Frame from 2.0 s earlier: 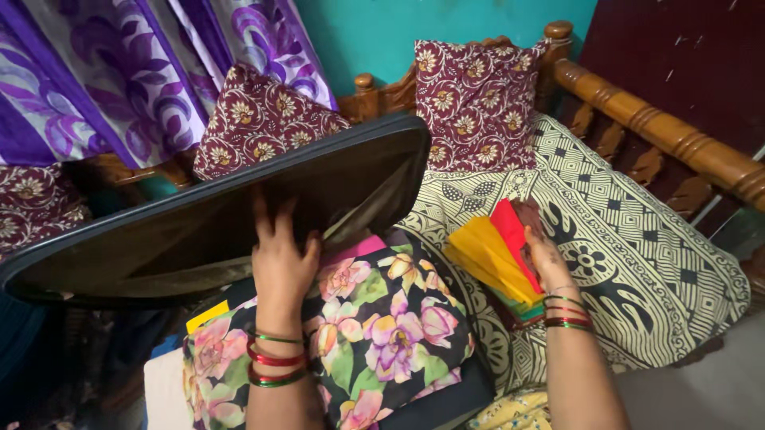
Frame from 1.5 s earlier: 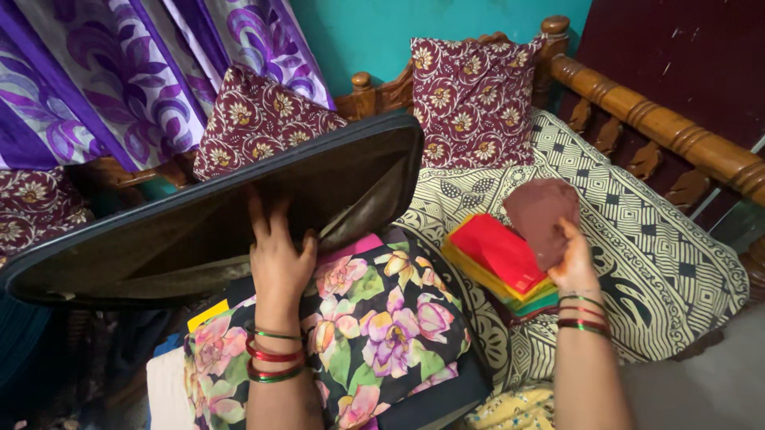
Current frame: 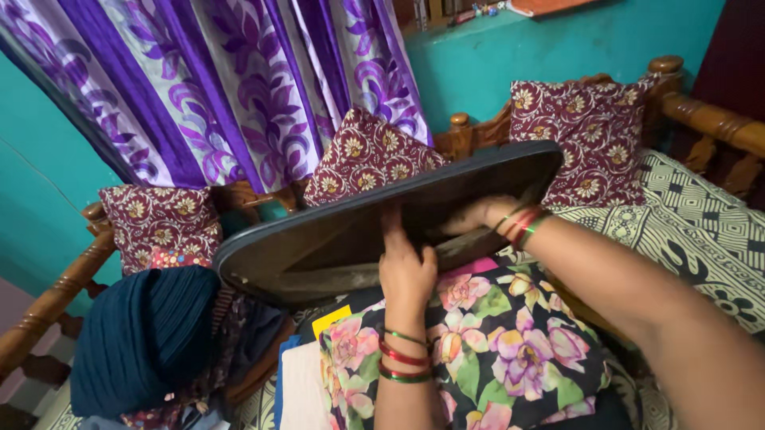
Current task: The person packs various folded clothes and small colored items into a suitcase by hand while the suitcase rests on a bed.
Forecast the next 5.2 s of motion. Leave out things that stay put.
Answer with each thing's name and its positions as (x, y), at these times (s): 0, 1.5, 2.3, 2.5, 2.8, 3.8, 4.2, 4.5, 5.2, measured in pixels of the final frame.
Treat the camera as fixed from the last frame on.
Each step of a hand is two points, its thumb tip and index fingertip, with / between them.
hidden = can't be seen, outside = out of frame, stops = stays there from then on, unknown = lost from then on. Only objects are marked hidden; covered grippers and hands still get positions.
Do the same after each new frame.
dark suitcase lid with inner pocket: (382, 227) (368, 230) (373, 232) (367, 234) (363, 235) (379, 231) (370, 235) (362, 234) (362, 233)
folded red cloth: hidden (609, 283) (675, 219) (461, 226) (394, 220) (397, 246) (398, 254) stops
folded yellow cloth: (632, 281) (632, 281) (632, 281) (632, 281) (632, 281) (632, 281) (632, 281) (632, 281) (649, 283)
left hand: (425, 248)/(390, 204) (429, 245)/(386, 205) (435, 252)/(388, 210) (429, 247)/(386, 213) (428, 251)/(397, 224) (406, 252)/(375, 210) stops
right hand: (443, 226)/(444, 224) (598, 300)/(602, 283) (664, 269)/(672, 243) (491, 259)/(474, 230) (423, 229)/(407, 221) (538, 230)/(529, 211) (585, 320)/(596, 287) (579, 324)/(593, 290) (594, 315)/(601, 290)

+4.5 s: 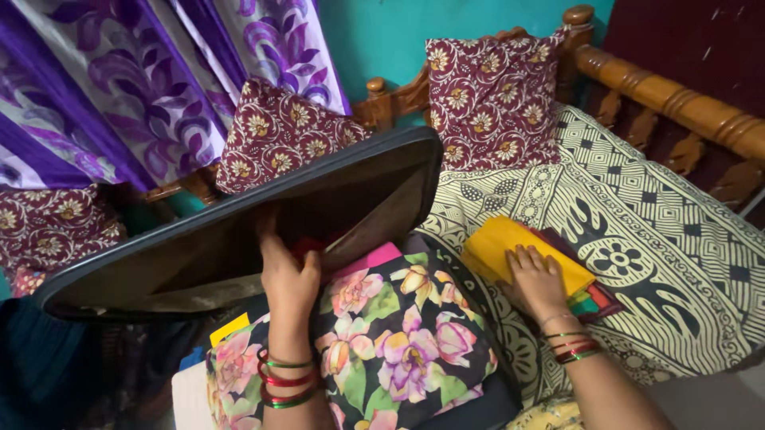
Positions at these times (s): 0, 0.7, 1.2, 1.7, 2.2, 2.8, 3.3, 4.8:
dark suitcase lid with inner pocket: (257, 233) (255, 232) (257, 232) (258, 232) (258, 231) (261, 235) (269, 234) (279, 209)
folded yellow cloth: (524, 256) (524, 257) (530, 251) (568, 223) (489, 287) (466, 293) (304, 240) (263, 237)
left hand: (309, 250)/(270, 210) (310, 250)/(270, 206) (309, 248)/(270, 206) (311, 244)/(272, 204) (308, 247)/(267, 207) (310, 248)/(262, 209) (312, 253)/(255, 217) (260, 259)/(206, 244)
right hand: (499, 285)/(510, 251) (513, 274)/(520, 249) (520, 253)/(524, 252) (611, 221)/(584, 207) (546, 250)/(506, 244) (504, 276)/(490, 262) (360, 254)/(357, 252) (298, 247)/(302, 245)

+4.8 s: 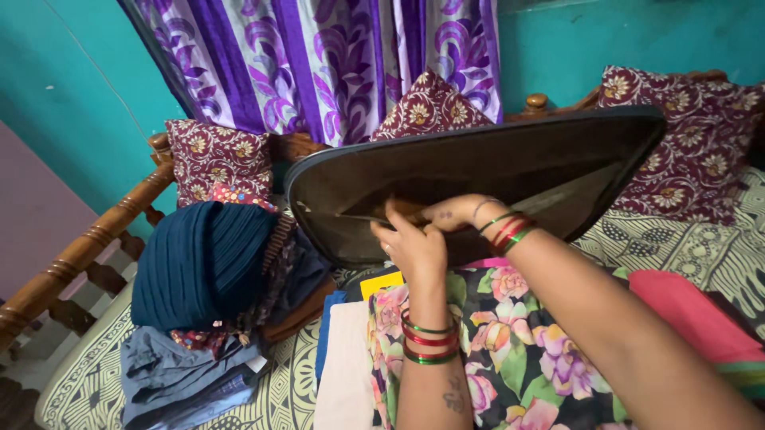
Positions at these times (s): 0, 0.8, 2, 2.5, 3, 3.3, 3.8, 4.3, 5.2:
dark suitcase lid with inner pocket: (460, 185) (453, 188) (427, 164) (424, 160) (433, 158) (440, 164) (428, 174) (453, 179) (432, 166)
folded yellow cloth: (404, 210) hidden (455, 220) (455, 220) (455, 220) (455, 220) (455, 220) hidden hidden
folded pink cloth: (691, 313) (691, 313) (675, 306) (694, 283) outside outside (464, 158) (477, 230) (485, 211)
left hand: (425, 227)/(385, 198) (446, 225)/(425, 205) (450, 238)/(426, 206) (446, 236)/(424, 205) (450, 237)/(431, 203) (458, 234)/(435, 205) (458, 236)/(437, 210) (460, 240)/(445, 209) (456, 236)/(438, 205)
right hand: (433, 231)/(433, 230) (518, 292)/(489, 261) (662, 327)/(684, 306) (708, 303)/(711, 301) outside outside (485, 191)/(457, 174) (458, 209)/(466, 217) (675, 323)/(680, 297)

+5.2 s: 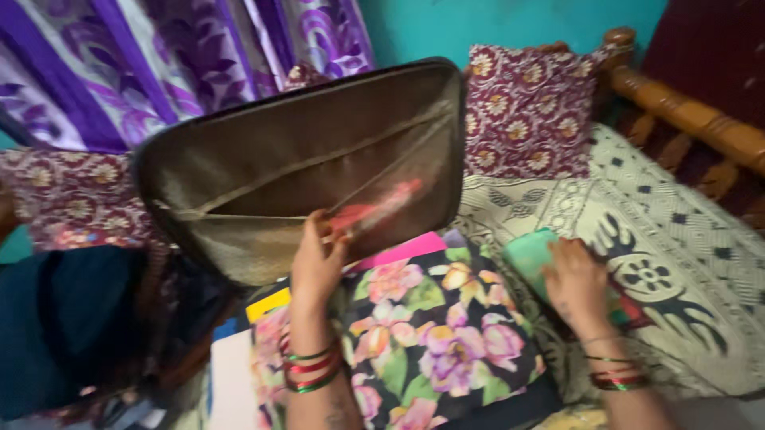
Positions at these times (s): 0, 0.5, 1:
folded mint green cloth: (538, 257) (562, 254) (633, 256)
right hand: (546, 267)/(546, 243) (533, 282)/(542, 258) (656, 272)/(650, 262)

